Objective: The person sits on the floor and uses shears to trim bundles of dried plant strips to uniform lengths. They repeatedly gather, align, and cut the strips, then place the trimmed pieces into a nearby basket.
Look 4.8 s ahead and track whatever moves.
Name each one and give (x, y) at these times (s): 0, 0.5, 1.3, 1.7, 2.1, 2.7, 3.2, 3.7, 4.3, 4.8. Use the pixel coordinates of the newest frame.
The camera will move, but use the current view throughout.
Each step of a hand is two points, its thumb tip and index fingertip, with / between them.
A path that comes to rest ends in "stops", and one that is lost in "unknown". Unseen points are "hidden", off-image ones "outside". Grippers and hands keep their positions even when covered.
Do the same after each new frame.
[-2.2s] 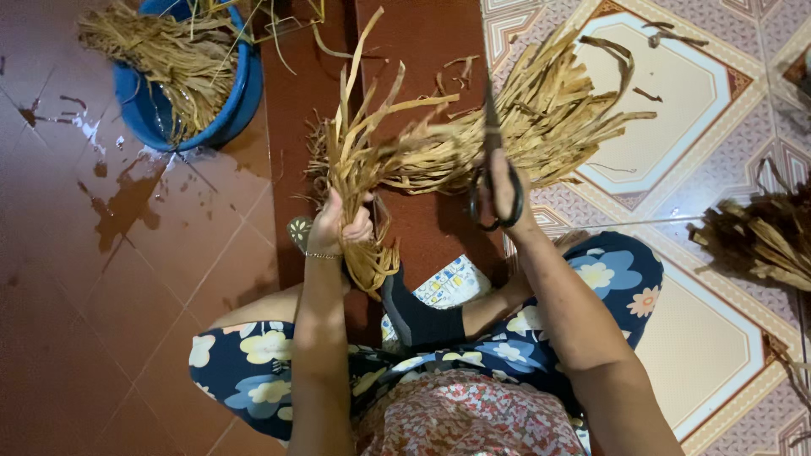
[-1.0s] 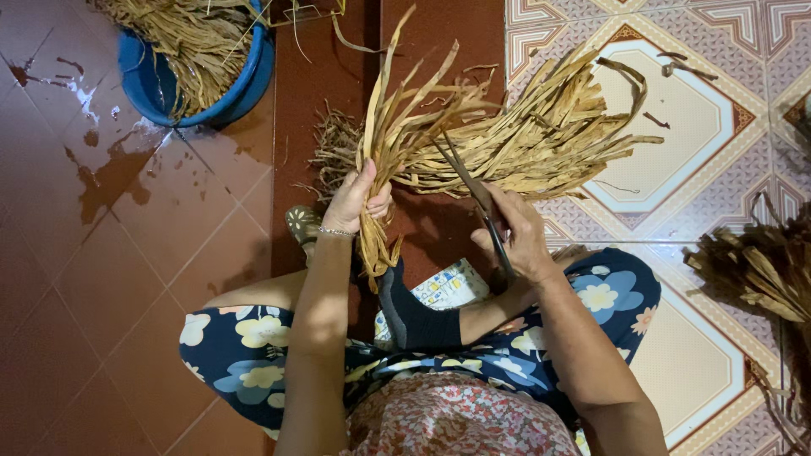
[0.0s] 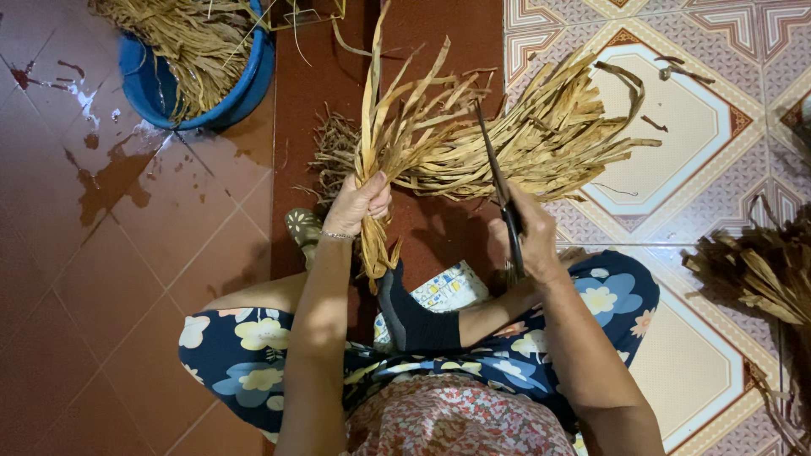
black-handled shears: (502, 193) (498, 193) (519, 194) (539, 200) (545, 200) (544, 203) (548, 214) (546, 226) (554, 219) (504, 204)
small bunch of dried strips: (378, 171) (399, 179) (411, 187) (413, 194) (423, 191) (428, 194) (418, 184) (427, 185) (420, 238) (413, 256)
left hand: (380, 172)/(385, 181) (411, 196)/(413, 186) (420, 205)/(422, 195) (419, 212)/(407, 204) (416, 213)/(415, 202) (419, 215)/(414, 204) (394, 196)/(426, 173) (415, 179)/(438, 161) (429, 231)/(461, 223) (428, 255)/(450, 252)
right hand: (490, 219)/(511, 180) (499, 216)/(500, 188) (523, 209)/(521, 186) (543, 215)/(537, 195) (553, 215)/(542, 217) (548, 221)/(541, 197) (565, 238)/(539, 215) (573, 259)/(542, 226) (586, 241)/(560, 240) (508, 210)/(514, 232)

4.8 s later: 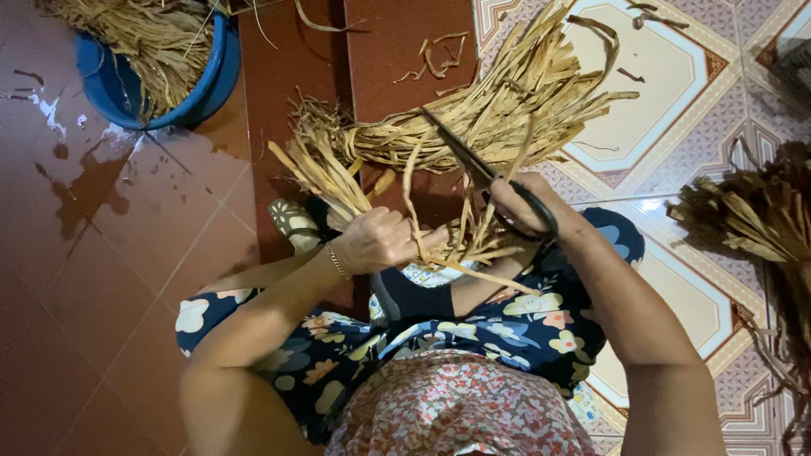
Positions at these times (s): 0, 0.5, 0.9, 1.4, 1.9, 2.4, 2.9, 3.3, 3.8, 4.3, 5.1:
black-handled shears: (490, 177) (646, 133) (644, 201) (673, 235) stops
small bunch of dried strips: (399, 234) (321, 116) (380, 90) outside (728, 444) (742, 417) (737, 376) stops
left hand: (417, 235)/(439, 231) (331, 109)/(321, 99) (382, 2)/(384, 23) (767, 273)/(778, 233) (670, 351)/(707, 328) (514, 235)/(525, 214) (461, 144)/(456, 131) (500, 149)/(472, 105) (473, 103)/(471, 97) (478, 127)/(482, 108) (486, 145)/(484, 121)
right hand: (494, 183)/(503, 206) (616, 153)/(645, 146) (634, 221)/(655, 211) (614, 250)/(624, 189) (707, 414)/(698, 385) (726, 388)/(700, 359) (655, 315)/(648, 316) (571, 116)/(559, 120) (547, 113)/(539, 119) (552, 99)/(542, 103) (575, 101)/(571, 98)

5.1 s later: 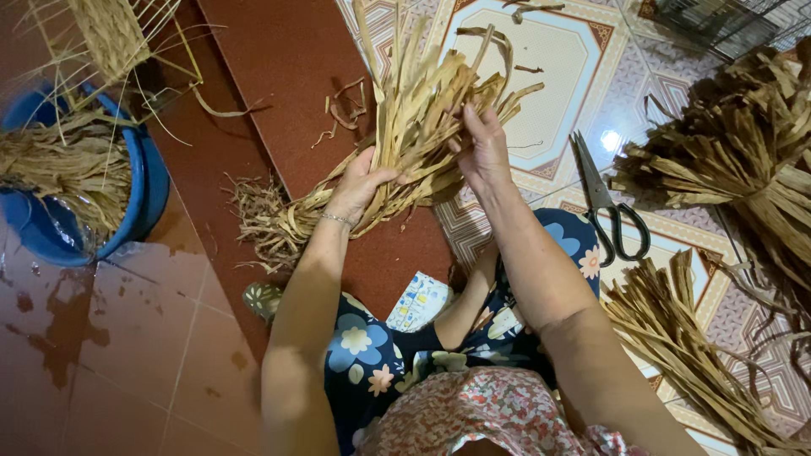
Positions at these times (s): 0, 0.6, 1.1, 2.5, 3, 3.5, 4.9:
left hand: (402, 170)/(396, 145) (407, 162)/(396, 141) (409, 161)/(401, 142) (403, 184)/(402, 170) (392, 154)/(393, 146) (404, 164)/(406, 151) (403, 169)/(412, 172)
right hand: (465, 104)/(464, 101) (451, 117)/(440, 121) (435, 127)/(445, 109) (505, 85)/(488, 84) (462, 98)/(466, 101) (465, 100)/(462, 109) (471, 107)/(448, 98)

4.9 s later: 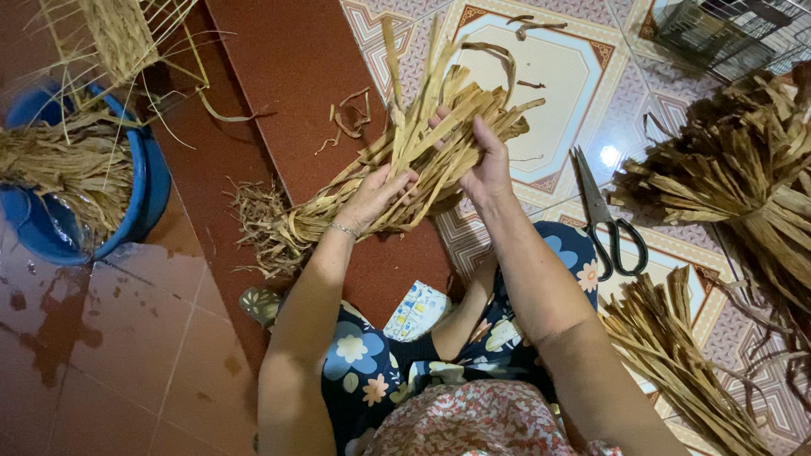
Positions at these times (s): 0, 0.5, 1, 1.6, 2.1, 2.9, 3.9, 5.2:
large tied bundle of pale dried strips: (405, 167) (408, 167) (401, 175) (397, 172) (400, 170) (411, 166) (409, 186) (403, 177)
left hand: (408, 176)/(416, 178) (416, 190)/(422, 182) (423, 146)/(420, 137) (402, 136)/(406, 138) (403, 131)/(404, 132) (390, 131)/(393, 126) (383, 145)/(386, 145) (343, 243)/(335, 194)
right hand: (477, 117)/(455, 107) (470, 117)/(458, 112) (427, 145)/(443, 126) (417, 165)/(418, 138) (447, 126)/(445, 120) (502, 118)/(488, 130) (461, 129)/(453, 130) (512, 98)/(503, 109)

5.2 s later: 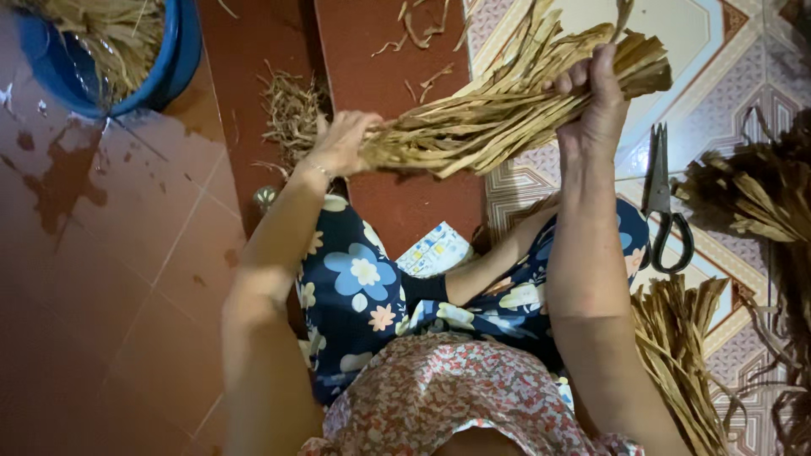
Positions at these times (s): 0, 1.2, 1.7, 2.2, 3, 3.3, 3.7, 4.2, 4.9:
large tied bundle of pale dried strips: (463, 117) (483, 111) (479, 115) (456, 130) (429, 138) stops
thick handful of long dried strips: hidden (550, 184) (542, 182) (502, 162) (495, 155) (498, 154) (503, 157) (495, 156) (488, 158)
left hand: (376, 174)/(380, 120) (478, 85)/(462, 64) (517, 74)/(503, 69) (484, 105)/(484, 84) (481, 142)/(483, 127) (480, 143)/(483, 131) (473, 134)/(482, 127) (475, 136)/(476, 103) (479, 116)/(476, 110)
right hand: (616, 54)/(599, 65) (620, 82)/(613, 99) (599, 89)/(593, 96) (533, 87)/(528, 78) (522, 90)/(535, 69) (530, 87)/(530, 66) (527, 93)/(543, 69) (502, 102)/(530, 79) (496, 105)/(507, 92)

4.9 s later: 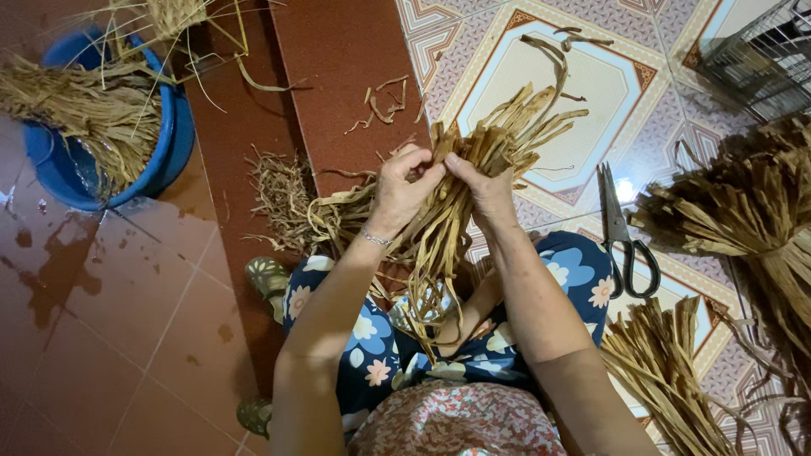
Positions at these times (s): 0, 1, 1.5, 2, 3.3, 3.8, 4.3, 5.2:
thick handful of long dried strips: (454, 205) (450, 203) (450, 203) (442, 210) hidden (327, 112) (328, 105) (488, 198)
left hand: (440, 169)/(438, 165) (442, 174)/(443, 164) (441, 175)/(440, 172) (467, 220)/(454, 171) unknown
right hand: (452, 160)/(461, 147) (454, 156)/(443, 131) (447, 165)/(438, 138) (425, 176)/(448, 112) (421, 198)/(429, 152) (319, 190)/(334, 44) (441, 170)/(451, 154) (503, 193)/(493, 187)

